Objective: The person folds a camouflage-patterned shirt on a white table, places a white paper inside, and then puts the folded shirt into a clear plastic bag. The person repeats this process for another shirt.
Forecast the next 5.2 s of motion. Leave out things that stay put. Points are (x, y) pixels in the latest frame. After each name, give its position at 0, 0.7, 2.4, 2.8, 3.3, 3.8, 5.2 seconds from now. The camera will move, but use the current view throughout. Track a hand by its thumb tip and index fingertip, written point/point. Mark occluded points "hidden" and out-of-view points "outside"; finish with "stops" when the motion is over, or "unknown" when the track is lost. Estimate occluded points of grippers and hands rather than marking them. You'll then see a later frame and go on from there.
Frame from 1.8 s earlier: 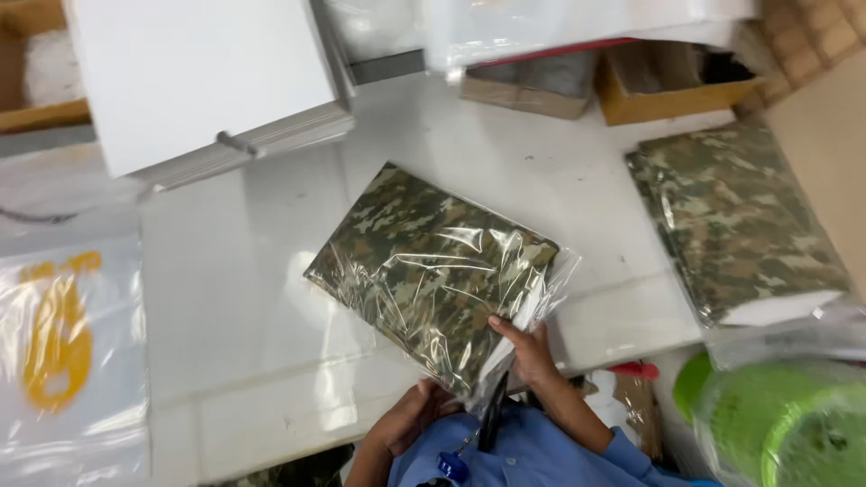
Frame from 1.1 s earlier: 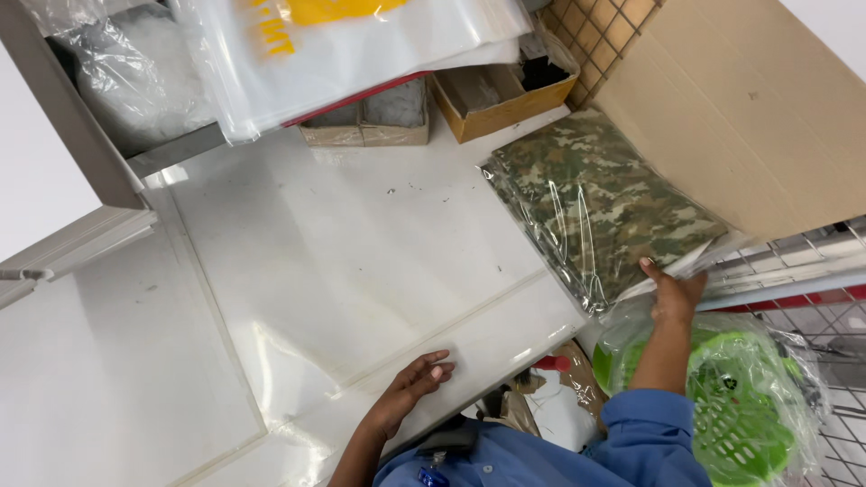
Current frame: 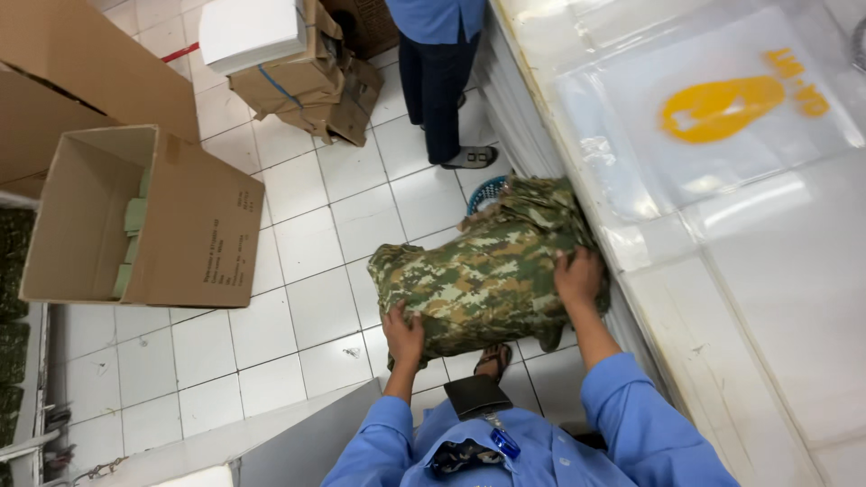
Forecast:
camouflage T-shirt: (476, 291) (501, 285) outside outside outside outside outside
left hand: (422, 320)/(409, 312) (409, 295)/(382, 291) outside outside outside (865, 238)/outside (815, 427)/(805, 426)
right hand: (562, 260)/(577, 256) (639, 323)/(643, 328) outside outside outside (769, 366)/(791, 323) outside

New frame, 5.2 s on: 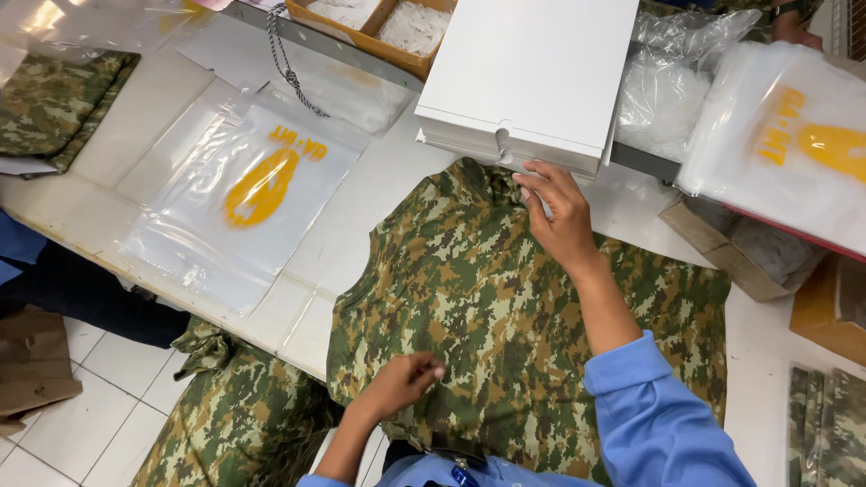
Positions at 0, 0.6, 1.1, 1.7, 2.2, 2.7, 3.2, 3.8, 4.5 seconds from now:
white paper insert sheet: (530, 61) (530, 61) (530, 61) (530, 61) (524, 59) (547, 107) (492, 391) (487, 307) (461, 311)
left hand: (443, 382)/(443, 383) (485, 339)/(475, 305) (482, 339)/(473, 304) (481, 337)/(471, 304) (481, 339)/(472, 302) (472, 338)/(464, 299) (395, 364)/(398, 337) (333, 343)/(331, 339) (328, 343)/(328, 341)
right hand: (526, 201)/(518, 185) (528, 195)/(517, 182) (512, 194)/(500, 182) (509, 193)/(497, 180) (504, 161)/(527, 96) (624, 203)/(612, 190) (626, 405)/(628, 380) (557, 336)/(575, 320) (536, 337)/(555, 326)

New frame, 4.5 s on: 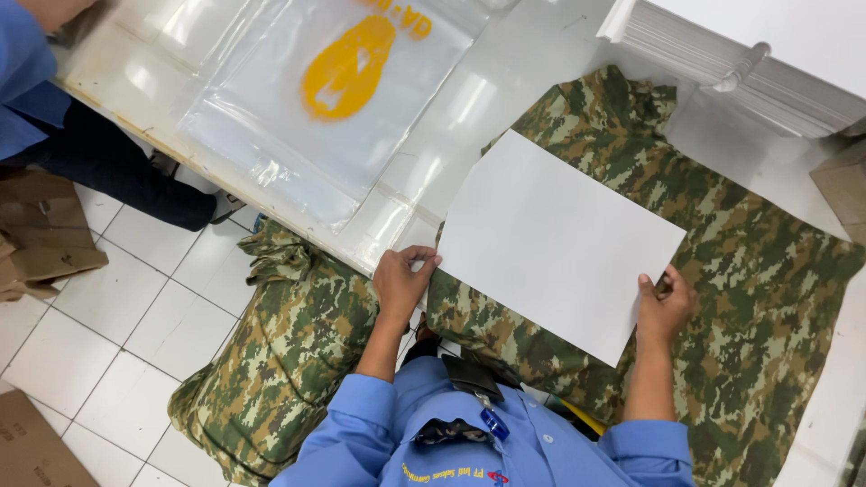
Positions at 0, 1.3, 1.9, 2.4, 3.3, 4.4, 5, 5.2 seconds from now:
camouflage T-shirt: (643, 284) (692, 292) (708, 258) (688, 257) (726, 262) (691, 309) (643, 295) (640, 286)
white paper insert sheet: (558, 243) (478, 185) stops
left hand: (438, 269)/(436, 266) (515, 308)/(505, 321) (499, 265)/(469, 238) (488, 238)/(471, 230) (586, 135)/(562, 135) (493, 316)/(523, 318) (493, 235)/(481, 242) (496, 234)/(481, 239)
right hand: (644, 284)/(669, 275) (821, 486)/outside (586, 307)/(617, 271) (647, 272)/(652, 278) outside (752, 269)/(763, 251) (516, 235)/(531, 224) (511, 233)/(514, 227)

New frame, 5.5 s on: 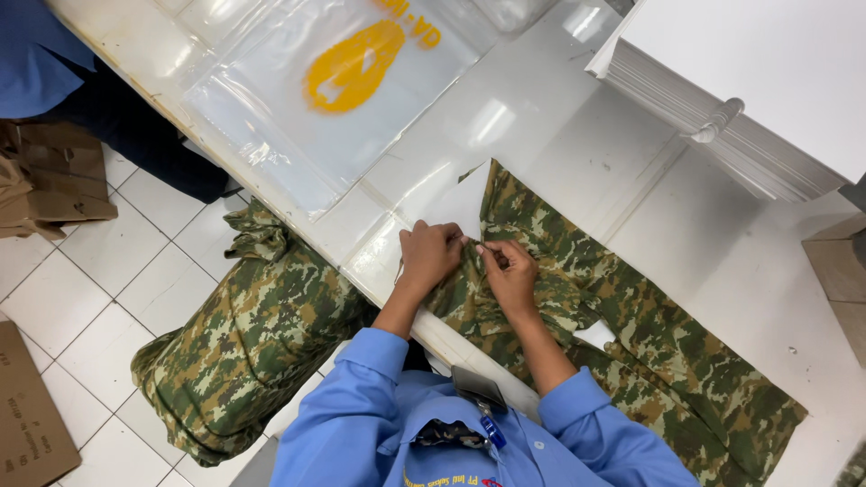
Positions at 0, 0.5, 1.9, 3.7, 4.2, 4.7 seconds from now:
camouflage T-shirt: (598, 322) (625, 335) (624, 327) (605, 322) (599, 326) (616, 318)
left hand: (465, 249)/(461, 252) (492, 236)/(484, 234) (485, 237)/(486, 228) (475, 243)/(463, 246) (469, 241)/(463, 239) (569, 348)/(567, 295)
right hand: (485, 253)/(487, 251) (483, 265)/(486, 249) outside (480, 230)/(477, 225) (659, 301)/(689, 279) (740, 410)/(745, 426)

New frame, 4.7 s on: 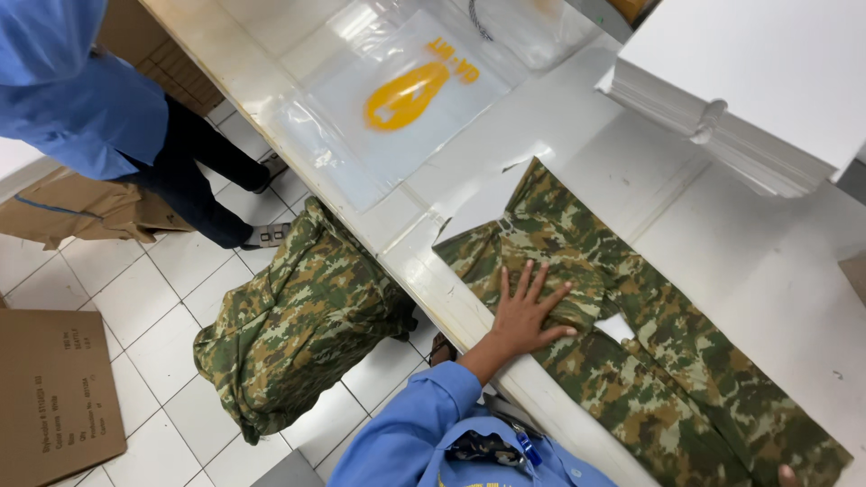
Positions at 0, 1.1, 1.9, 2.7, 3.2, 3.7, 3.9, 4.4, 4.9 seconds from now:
camouflage T-shirt: (629, 325) (534, 272) (611, 278) stops
white paper insert sheet: (484, 207) (475, 208) (538, 355) (535, 344) stops
clear plastic bag with yellow emblem: outside outside outside outside outside (764, 281) (711, 298) (587, 290) (603, 178)
left hand: (574, 337)/(573, 286) (439, 228)/(434, 227) (527, 294)/(507, 282) (485, 267)/(481, 267) (485, 265)/(480, 270) (496, 263)/(497, 266) (525, 290)/(545, 279) (355, 287)/(329, 261) (327, 292)/(321, 293)
right hand: (777, 444)/(785, 465) (485, 236)/(508, 207) (579, 318)/(593, 287) outside unknown

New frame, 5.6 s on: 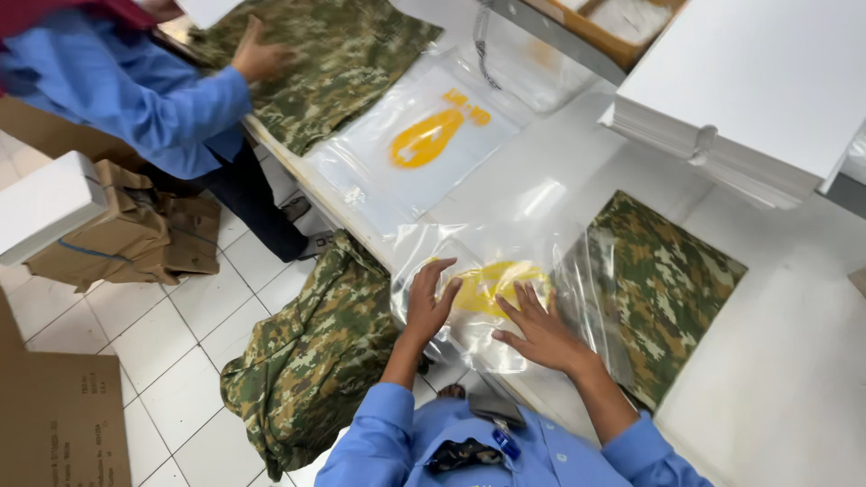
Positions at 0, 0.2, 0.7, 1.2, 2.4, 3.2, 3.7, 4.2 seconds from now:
clear plastic bag with yellow emblem: (507, 295) (494, 297) (496, 268) (464, 262) (627, 281) (642, 306) (721, 244) (703, 225)
left hand: (460, 288)/(456, 268) (497, 323)/(488, 286) (502, 296)/(505, 267) (538, 299)/(530, 288) (660, 305)/(667, 299) (526, 310)/(530, 282) (636, 235)/(644, 229) (626, 209)/(627, 199)
right hand: (499, 338)/(497, 303) (582, 303)/(600, 283) (586, 298)/(597, 301) (533, 300)/(529, 298) (709, 384)/(765, 358) (614, 435)/(620, 410) (745, 345)/(741, 340) (765, 277)/(778, 265)

